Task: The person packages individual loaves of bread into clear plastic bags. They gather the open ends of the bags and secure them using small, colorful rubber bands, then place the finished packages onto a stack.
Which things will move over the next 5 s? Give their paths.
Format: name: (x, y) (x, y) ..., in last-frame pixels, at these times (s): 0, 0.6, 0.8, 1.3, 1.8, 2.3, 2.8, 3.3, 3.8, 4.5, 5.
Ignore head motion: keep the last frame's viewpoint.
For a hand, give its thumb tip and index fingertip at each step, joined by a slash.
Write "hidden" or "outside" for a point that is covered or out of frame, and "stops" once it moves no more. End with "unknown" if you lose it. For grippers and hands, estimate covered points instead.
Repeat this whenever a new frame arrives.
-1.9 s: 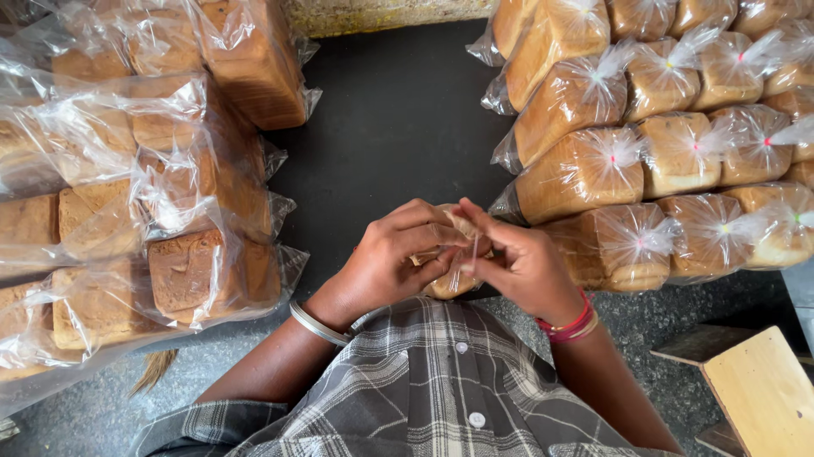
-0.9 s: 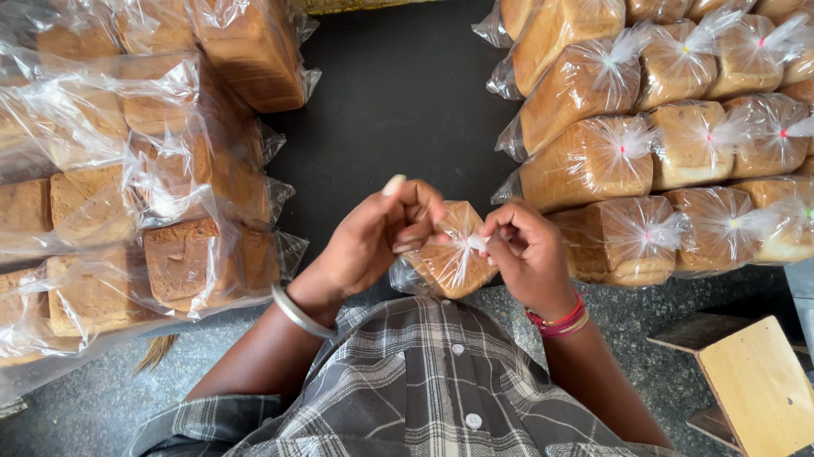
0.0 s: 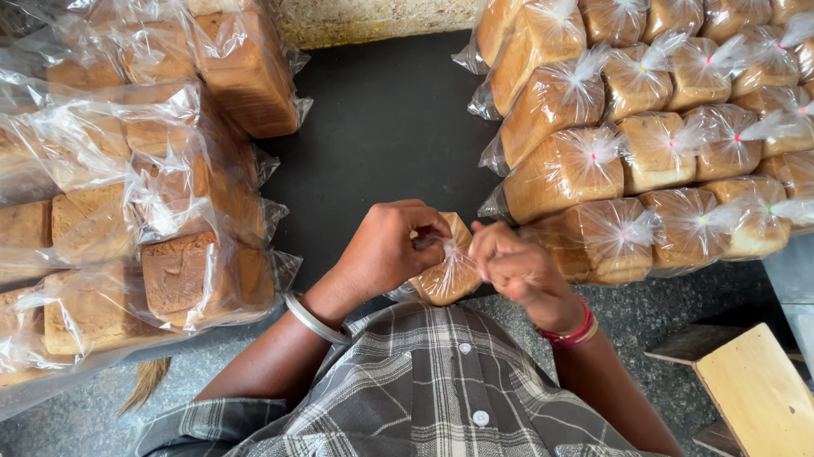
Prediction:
bagged bread loaf: (445, 264) (448, 268) (447, 269) (448, 250) (444, 249) (447, 253) (454, 248) (450, 259) (449, 245) (424, 207) (424, 146)
pink rubber band: (460, 254) (460, 243) (459, 240) (459, 231) (470, 229) (481, 226) (491, 224) (475, 231) (459, 237) (426, 156) hidden
left hand: (442, 249)/(447, 234) (443, 269)/(472, 247) (436, 272)/(460, 245) (431, 233)/(443, 241) (454, 247)/(476, 213) (465, 241)/(460, 216) (443, 233)/(429, 225) (451, 263)/(463, 231) (429, 273)/(424, 230) (432, 216)/(402, 150) (439, 143)/(402, 83)
right hand: (516, 291)/(517, 294) (464, 259)/(452, 215) (457, 256)/(452, 239) (478, 219)/(471, 220) (474, 238)/(460, 232) (469, 280)/(500, 277) (501, 217)/(475, 200) (457, 247)/(444, 218) (496, 239)/(491, 224) (465, 223)/(458, 210) (458, 237)/(460, 223)

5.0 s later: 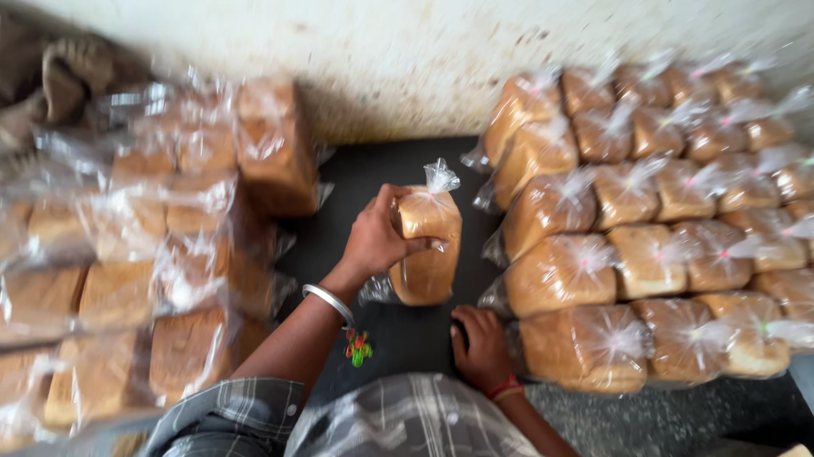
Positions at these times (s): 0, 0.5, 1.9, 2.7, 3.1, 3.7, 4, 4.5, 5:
bagged bread loaf: (425, 241) (466, 119) (453, 111) stops
green rubber band: hidden hidden hidden (323, 342) (323, 342) (320, 343) (335, 330) (348, 324) (351, 325)
left hand: (436, 243)/(406, 191) (460, 130)/(451, 97) (350, 353)/(361, 336) (308, 347)/(303, 332) (310, 349)/(305, 334) (308, 352)/(303, 336) (304, 354)/(303, 338) (333, 340)/(334, 338) (335, 339)/(332, 337)
right hand: (454, 329)/(456, 314) (448, 322)/(454, 306) (429, 326)/(428, 309) (335, 349)/(332, 342) (320, 345)/(316, 336) (312, 344)/(309, 339) (326, 337)/(322, 333) (345, 334)/(339, 330) (367, 335)/(360, 323)

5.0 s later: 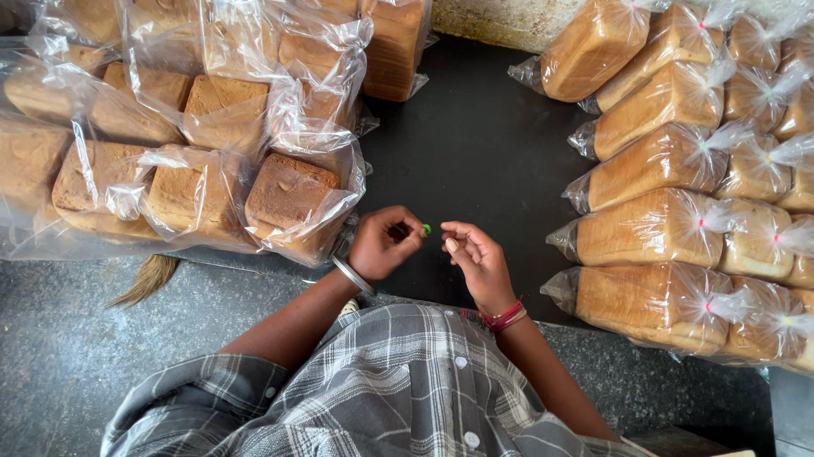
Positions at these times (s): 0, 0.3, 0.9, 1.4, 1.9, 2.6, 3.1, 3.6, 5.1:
bagged bread loaf: (394, 48) (394, 48) (394, 48) (394, 48) (394, 48) (395, 9) (457, 149) (514, 290) (475, 244)
green rubber band: (426, 230) (431, 238) (415, 238) (427, 246) (410, 190) outside (533, 150) (596, 198) (611, 263)
left hand: (419, 235)/(416, 233) (429, 246)/(422, 244) (398, 219)/(387, 220) (408, 239)/(404, 226) (408, 231)/(413, 255) (370, 234)/(377, 242) (431, 257)/(426, 246) (467, 301)/(483, 217) (429, 162)/(415, 159)
right hand: (449, 243)/(444, 230) (436, 240)/(433, 239) (436, 263)/(437, 273) (489, 265)/(454, 278) (396, 203)/(391, 176) outside (526, 156)/(519, 115) (581, 208)/(589, 163) (610, 310)/(588, 273)

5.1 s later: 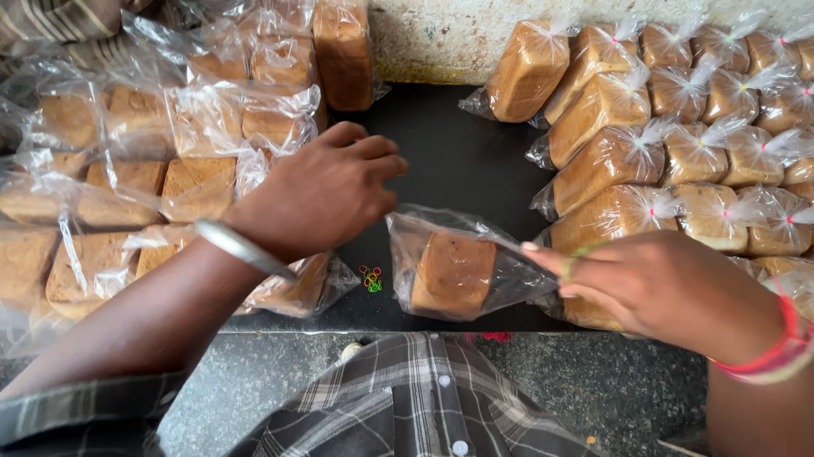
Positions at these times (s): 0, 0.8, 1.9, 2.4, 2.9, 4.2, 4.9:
bagged bread loaf: (452, 272) (458, 270) (453, 271) (451, 279) (453, 281) (454, 280) (453, 294)
green rubber band: (572, 263) (570, 220) (637, 235) (577, 304) (561, 299) (575, 295) (572, 312)
left hand: (382, 211)/(371, 210) (446, 208)/(439, 167) (386, 212)/(381, 200) (469, 206)/(476, 208) (503, 176)/(505, 177) (444, 290)/(484, 241) (469, 287)/(553, 222)
right hand: (574, 306)/(547, 277) (549, 231)/(576, 222) (619, 253)/(599, 237) (564, 303)/(560, 267) (547, 299)/(542, 269) (550, 299)/(552, 260) (541, 317)/(547, 273)

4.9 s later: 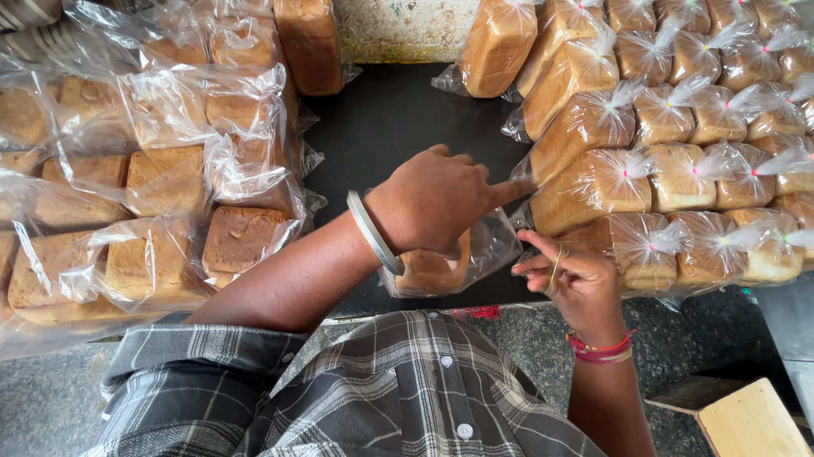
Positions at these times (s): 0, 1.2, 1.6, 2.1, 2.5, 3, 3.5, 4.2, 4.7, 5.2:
green rubber band: (556, 269) hidden hidden hidden hidden hidden (448, 233) (440, 239) (427, 247) (418, 235)
left hand: (453, 252)/(532, 179) (452, 234)/(479, 193) (444, 239)/(461, 200) (424, 243)/(432, 205) (443, 228)/(448, 209) (446, 208)/(450, 172) (448, 251)/(465, 207) (429, 241)/(444, 199) (437, 288)/(423, 271) (338, 202)/(382, 233)
right hand: (526, 276)/(529, 233) (459, 241)/(453, 235) (455, 241)/(445, 235) (457, 237)/(446, 229) (452, 237)/(447, 223) (444, 243)/(436, 233) (447, 263)/(426, 232) (441, 267)/(425, 249) (454, 239)/(443, 232) (459, 249)/(455, 242)

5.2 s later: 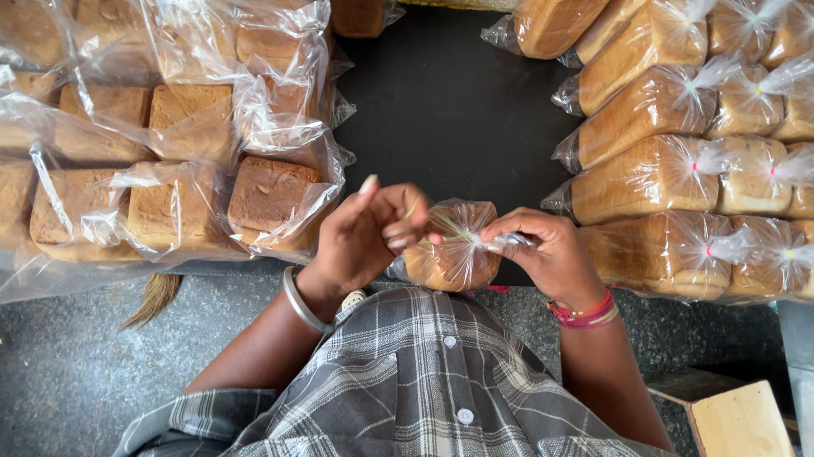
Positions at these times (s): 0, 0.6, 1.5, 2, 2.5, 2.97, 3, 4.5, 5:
bagged bread loaf: (452, 250) (465, 253) (461, 258) (460, 262) (456, 256) (465, 260) (465, 259) (608, 73) (612, 50)
green rubber band: (453, 230) (488, 207) (495, 225) (472, 220) (444, 214) (487, 211) (488, 213) hidden hidden
left hand: (371, 181)/(413, 221) (480, 258)/(496, 209) (462, 253)/(468, 238) (442, 269)/(457, 246) (417, 213)/(463, 211) (472, 252)/(493, 219) (473, 253)/(492, 224) (583, 111)/(606, 15) (582, 84)/outside
right hand: (489, 245)/(486, 237) (491, 249)/(499, 229) (490, 241)/(478, 207) (461, 252)/(462, 241) (479, 242)/(496, 218) (506, 252)/(532, 204) (505, 251)/(532, 204) (513, 259)/(530, 241) (503, 265)/(521, 242)

